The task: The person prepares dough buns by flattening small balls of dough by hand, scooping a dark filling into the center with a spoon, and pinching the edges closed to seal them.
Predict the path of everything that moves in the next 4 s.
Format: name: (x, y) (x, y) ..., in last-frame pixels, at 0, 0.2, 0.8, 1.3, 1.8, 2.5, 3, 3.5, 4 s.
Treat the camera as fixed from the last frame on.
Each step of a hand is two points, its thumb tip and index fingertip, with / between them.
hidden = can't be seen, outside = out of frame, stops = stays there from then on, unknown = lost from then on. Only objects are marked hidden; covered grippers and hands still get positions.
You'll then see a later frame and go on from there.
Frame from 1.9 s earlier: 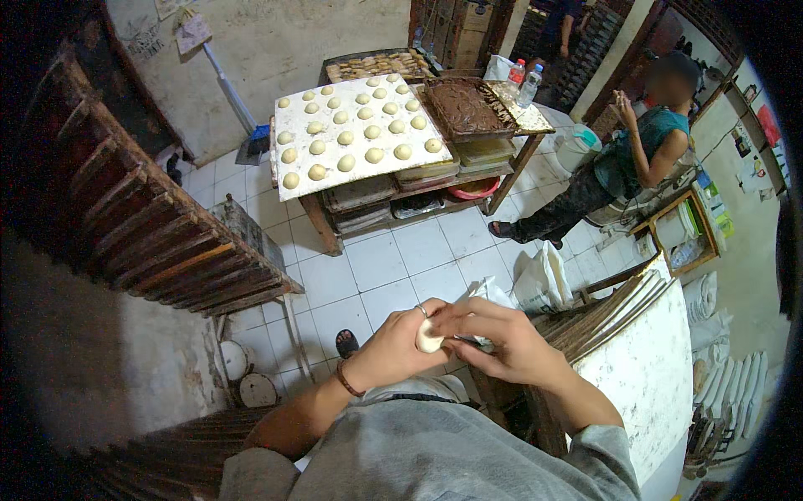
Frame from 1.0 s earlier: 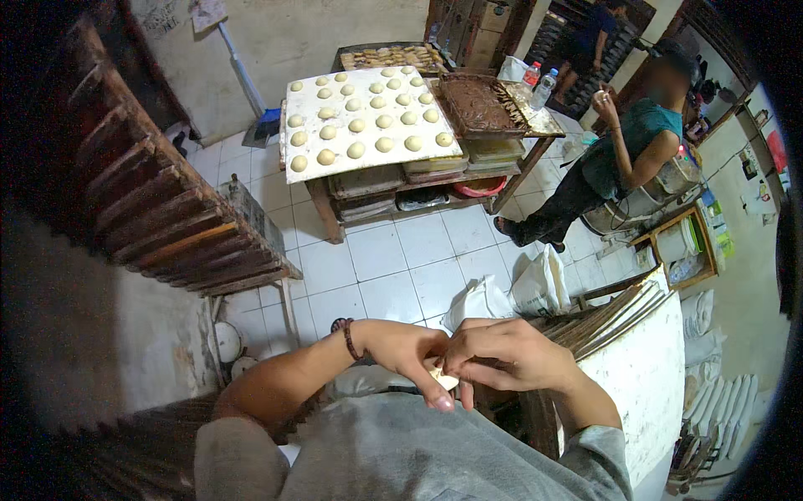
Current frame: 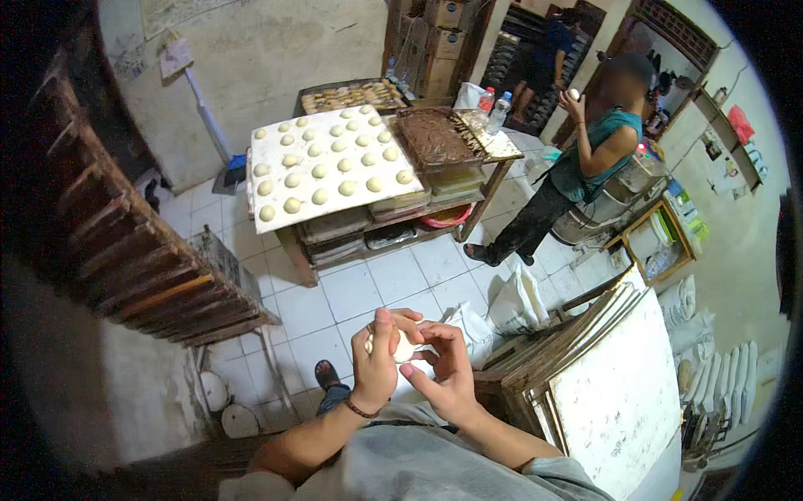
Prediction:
pale round dough bun: (400, 346) (402, 329) (382, 340) (335, 309) (269, 262) (264, 221) (265, 155) (263, 158) (263, 151)
pale round dough bun: (260, 133) (260, 133) (260, 133) (260, 133) (260, 133) (260, 133) (260, 133) (260, 133) (251, 199)
left hand: (376, 309)/(404, 339) (390, 301)/(413, 310) (358, 321)/(382, 320) (305, 277)/(324, 295) (245, 233)/(257, 248) (250, 212)/(260, 213) (243, 193)/(245, 199) (244, 266)/(248, 270) (238, 217)/(244, 221)
right hand: (399, 370)/(417, 332) (400, 353)/(417, 308) (394, 363)/(384, 329) (325, 295)/(336, 281) (259, 247)/(265, 238) (261, 210)/(254, 201) (260, 158)/(259, 148) (254, 142)/(253, 133) (250, 194)/(248, 193)

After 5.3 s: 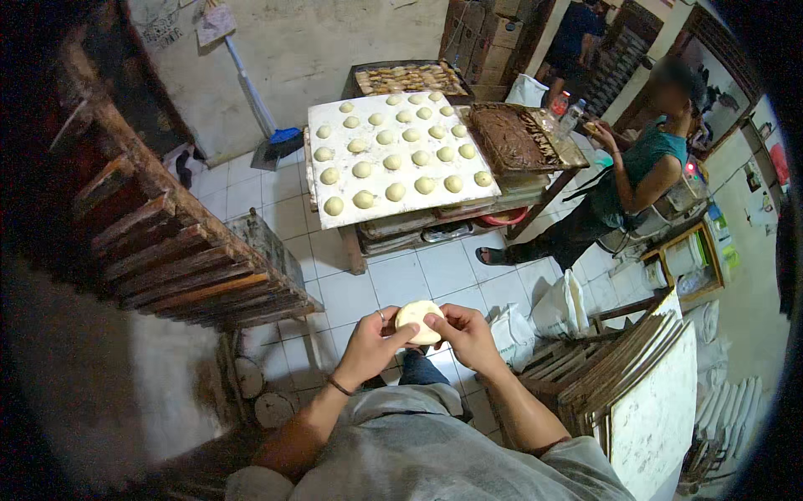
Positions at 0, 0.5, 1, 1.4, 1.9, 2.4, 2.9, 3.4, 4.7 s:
pale round dough bun: (419, 322) (416, 338) (413, 332) (434, 301) (468, 269) (468, 245) (413, 271) (401, 249) (394, 253)
left hand: (415, 325)/(414, 324) (413, 344)/(407, 335) (410, 325)/(404, 319) (427, 295)/(426, 293) (463, 260)/(460, 257) (462, 239)/(458, 241) (417, 277)/(423, 262) (413, 269)/(424, 251) (402, 279)/(412, 260)
right hand: (427, 323)/(423, 326) (426, 342)/(423, 329) (426, 335)/(426, 329) (452, 301)/(449, 290) (481, 271)/(478, 253) (481, 239)/(476, 233) (424, 241)/(414, 231) (427, 278)/(400, 240) (415, 289)/(395, 254)

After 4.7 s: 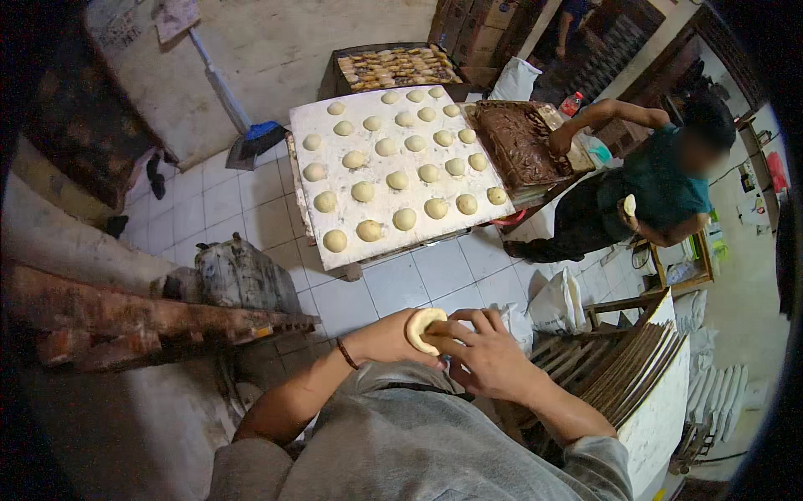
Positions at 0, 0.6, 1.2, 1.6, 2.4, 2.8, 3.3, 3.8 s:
pale round dough bun: (427, 331) (434, 264) (439, 229) (444, 213) (474, 181) (527, 154) (524, 154) (503, 166)
chocolate-coated spoon: hidden hidden hidden hidden (527, 184) (547, 164) (535, 160) hidden
left hand: (443, 368)/(447, 337) (456, 281)/(442, 269) (463, 235)/(445, 231) (467, 220)/(450, 218) (495, 190)/(477, 183) (543, 170)/(535, 164) (539, 171)/(535, 162) (519, 179)/(510, 172)
right hand: (453, 369)/(431, 337) (527, 208)/(528, 194) (522, 193)/(519, 188) (543, 176)/(542, 176) (537, 178)/(533, 183) (558, 165)/(556, 168) (555, 174)/(550, 162) (541, 183)/(542, 182)

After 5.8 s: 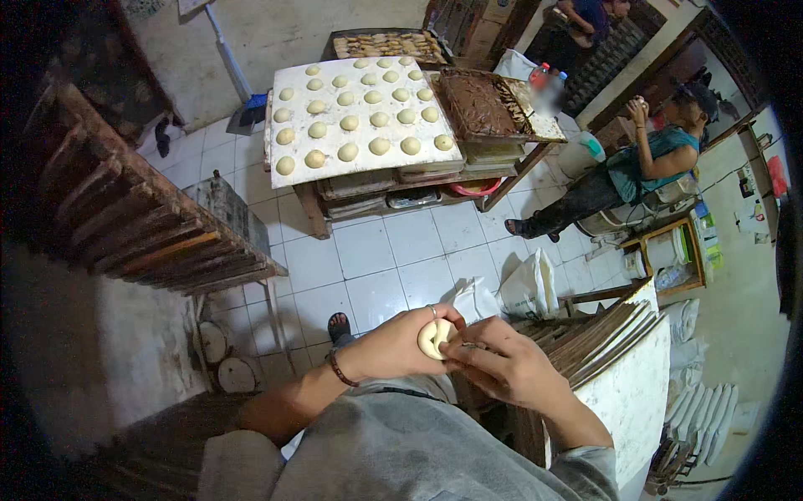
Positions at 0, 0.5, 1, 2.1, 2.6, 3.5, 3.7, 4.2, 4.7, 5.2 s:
pale round dough bun: (437, 339) (450, 345) (454, 330) (338, 257) (282, 215) (284, 190) (281, 183) (275, 187) (280, 176) (283, 178)
left hand: (450, 369)/(458, 335) (468, 369)/(464, 337) (462, 342)/(459, 320) (352, 286)/(358, 268) (293, 243)/(305, 234) (300, 204)/(296, 185) (297, 195)/(297, 169) (294, 206)/(299, 171) (274, 162)/(304, 162) (275, 171)/(303, 169)
right hand: (461, 367)/(449, 348) (464, 367)/(461, 350) (464, 347)/(464, 332) (345, 245)/(336, 234) (290, 209)/(280, 199) (281, 186)/(288, 167) (272, 191)/(272, 177) (271, 191)/(268, 174) (281, 175)/(282, 155) (283, 178)/(279, 159)

